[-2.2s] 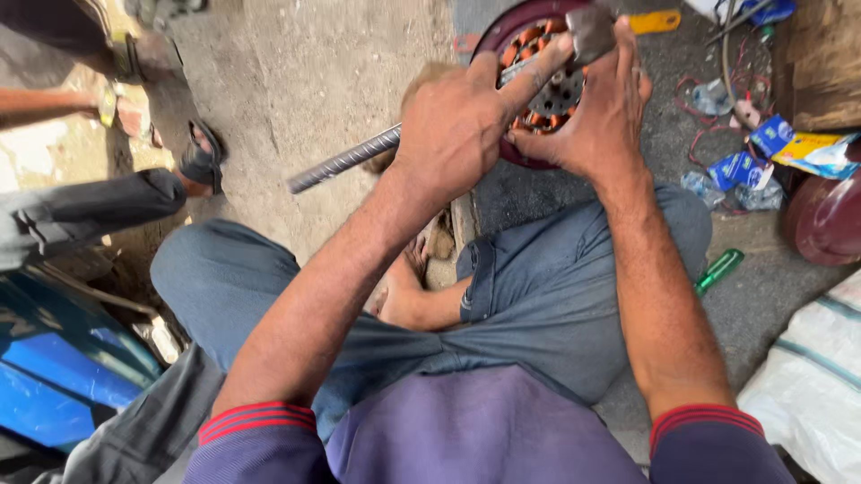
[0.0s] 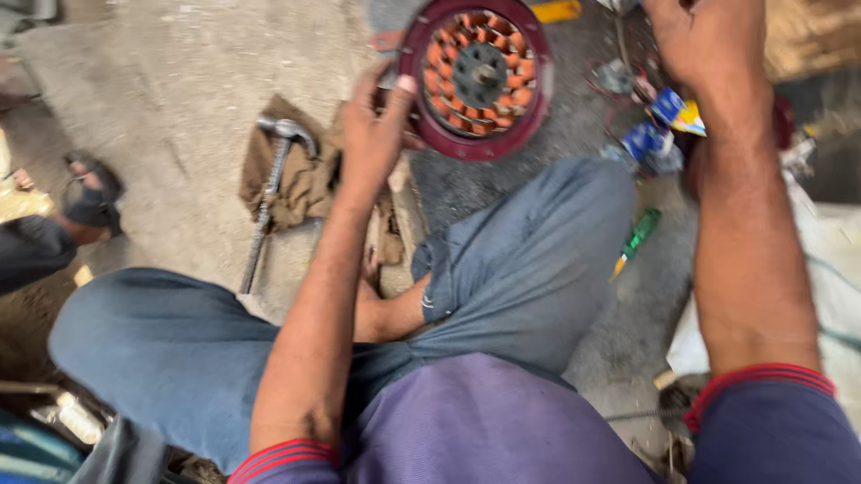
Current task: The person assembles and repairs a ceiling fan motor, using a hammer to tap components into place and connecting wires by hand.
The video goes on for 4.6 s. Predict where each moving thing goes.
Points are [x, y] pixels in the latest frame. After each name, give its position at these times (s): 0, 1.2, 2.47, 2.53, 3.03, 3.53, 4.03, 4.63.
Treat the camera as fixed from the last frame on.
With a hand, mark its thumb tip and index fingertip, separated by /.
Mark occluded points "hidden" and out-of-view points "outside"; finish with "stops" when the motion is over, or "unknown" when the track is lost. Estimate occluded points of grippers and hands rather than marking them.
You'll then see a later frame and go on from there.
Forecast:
left hand: [408, 83]/[397, 60] [320, 197]/[303, 159] [284, 202]/[285, 203] [282, 206]/[285, 194] [363, 204]/[354, 200] [332, 232]/[316, 177] [330, 224]/[313, 176] [348, 216]/[332, 172]
right hand: [679, 26]/[689, 26] [704, 194]/[702, 188] [604, 46]/[613, 28] [624, 50]/[633, 26] [768, 194]/[751, 146] [818, 258]/[825, 270] [536, 264]/[563, 225] [621, 222]/[632, 198]

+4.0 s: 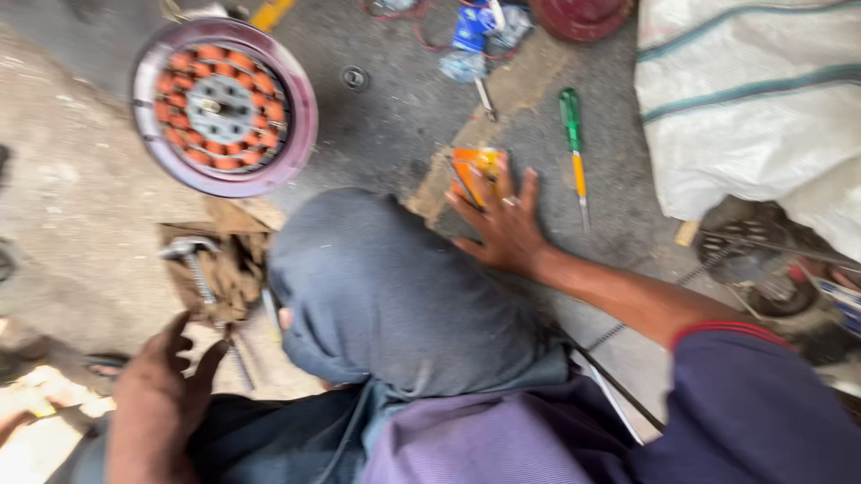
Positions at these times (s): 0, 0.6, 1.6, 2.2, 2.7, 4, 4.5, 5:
maroon fan motor with copper windings: [223, 108] [223, 108] [223, 108] [223, 108] [223, 108] [242, 146] [294, 58] [321, 24]
left hand: [223, 345]/[187, 314] [224, 335]/[190, 306] [141, 239]/[100, 228] [143, 232]/[103, 225] [127, 237]/[77, 223] [243, 188]/[212, 157] [268, 168]/[216, 140] unknown
right hand: [457, 244]/[454, 194] [516, 147]/[509, 118] [169, 195]/[140, 188] [183, 201]/[144, 197] [334, 54]/[329, 30] [229, 82]/[212, 84] outside/[272, 16] outside/[309, 3]

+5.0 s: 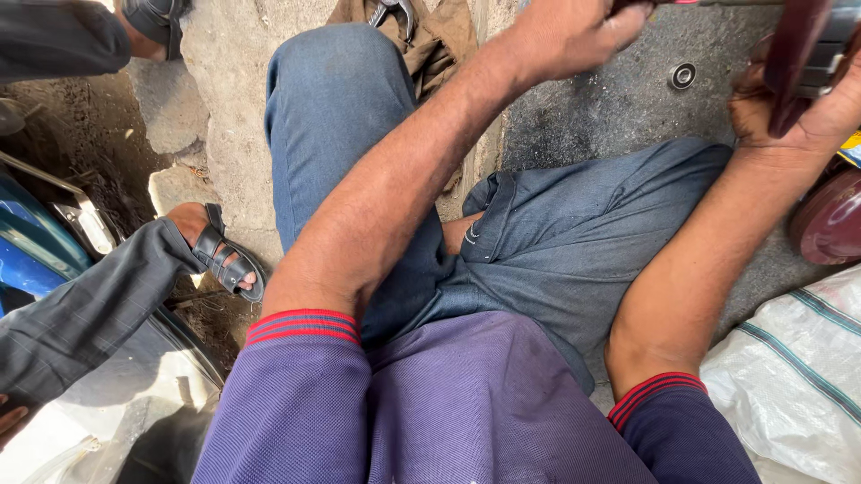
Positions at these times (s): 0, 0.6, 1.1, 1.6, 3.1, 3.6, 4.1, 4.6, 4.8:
maroon fan motor with copper windings: [811, 51] [771, 56] [787, 57] [760, 53] [630, 31] [645, 8] stops
shiny purple ring: hidden hidden hidden hidden hidden hidden outside [636, 6] [632, 4]
right hand: outside/[820, 28] [857, 12]/[817, 20] [854, 14]/[816, 21] [843, 4]/[797, 19] [732, 4]/[683, 11] outside outside [754, 25]/[737, 8] [737, 26]/[728, 11]

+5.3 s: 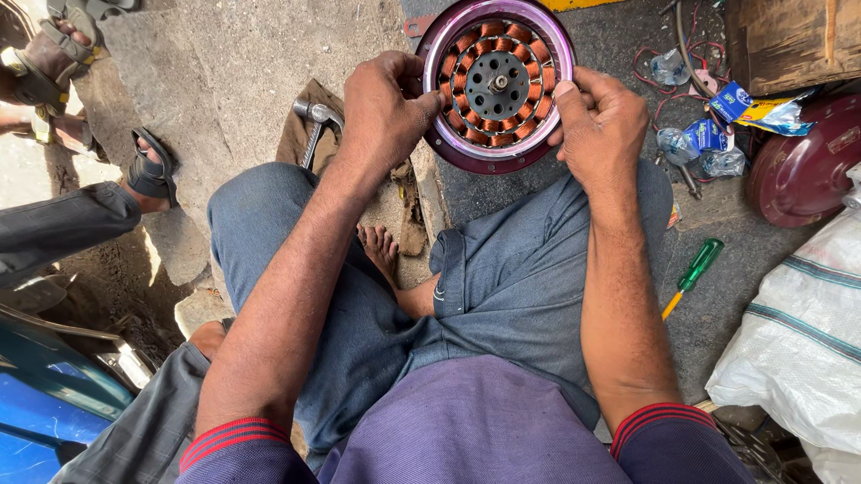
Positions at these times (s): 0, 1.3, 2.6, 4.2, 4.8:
small ball bearing: [581, 105] [581, 105] hidden [493, 87] [494, 89]
left hand: [439, 95]/[422, 74] [397, 61]/[379, 32] [336, 20]/[331, 3] [486, 104]/[503, 48] [494, 103]/[506, 60]
right hand: [563, 86]/[562, 73] [598, 72]/[605, 47] [570, 108]/[577, 84] [548, 84]/[571, 55] [547, 87]/[568, 54]

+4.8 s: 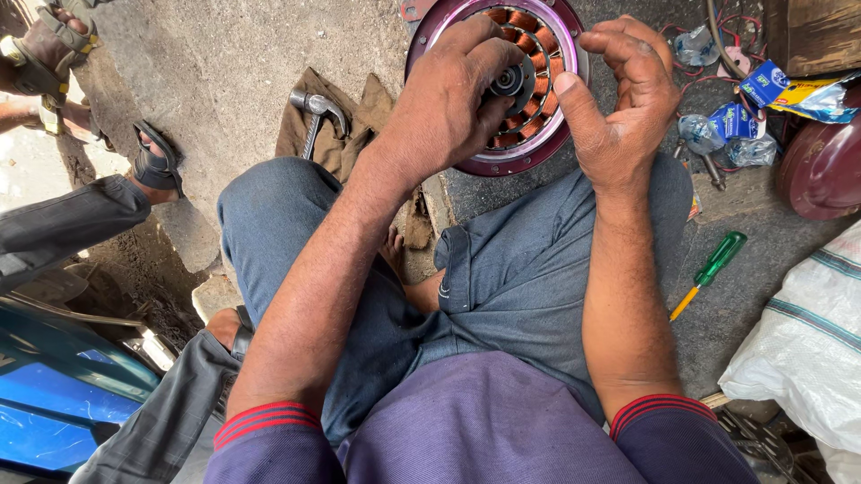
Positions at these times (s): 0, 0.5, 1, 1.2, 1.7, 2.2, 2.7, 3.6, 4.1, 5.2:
steel claw hammer: [316, 124] [316, 124] [324, 124] [312, 127] [356, 72] [428, 100] [442, 105] [419, 118] [437, 122] [361, 116]
small ball bearing: [507, 79] [519, 60] stops
brown rag: [339, 128] [339, 128] [339, 128] [339, 128] [382, 117] [388, 123] stops
left hand: [506, 101]/[518, 54] [299, 16]/[291, 21] [315, 132]/[312, 131] [317, 125]/[314, 118] [346, 98]/[336, 69] [439, 125]/[484, 45] [461, 121]/[511, 40] [459, 117]/[516, 36] [457, 128]/[502, 56] [320, 99]/[308, 62]
right hand: [565, 81]/[589, 43] [488, 129]/[551, 11] [467, 134]/outside [468, 132]/[545, 1] [470, 149]/[550, 2] [463, 132]/outside [466, 135]/[540, 1] [465, 129]/[550, 1] [462, 126]/outside [766, 131]/[839, 101]

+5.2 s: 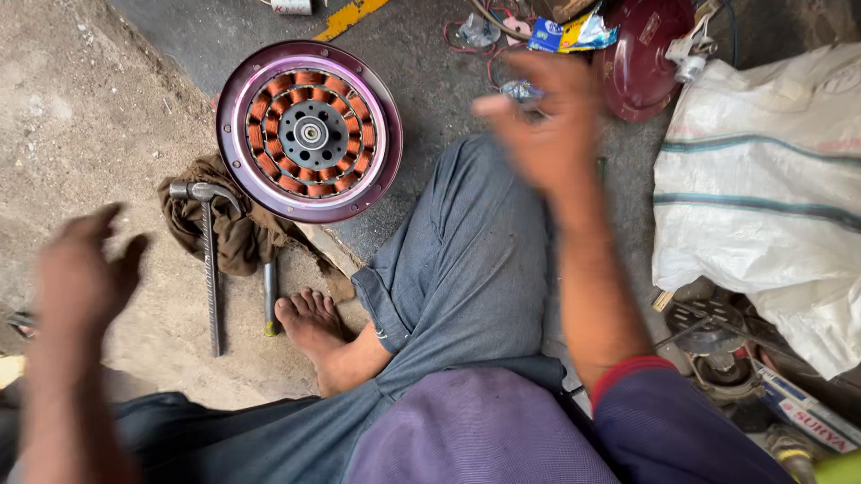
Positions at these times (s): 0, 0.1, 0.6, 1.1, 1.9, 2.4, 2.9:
left hand: [139, 244]/[109, 218] [107, 261]/[68, 237] [173, 247]/[151, 223] [175, 234]/[161, 235] [187, 227]/[171, 223] [193, 228]/[171, 224] [141, 210]/[103, 178]
right hand: [485, 110]/[517, 68] [570, 115]/[602, 85] [356, 82]/[359, 34] outside outside unknown

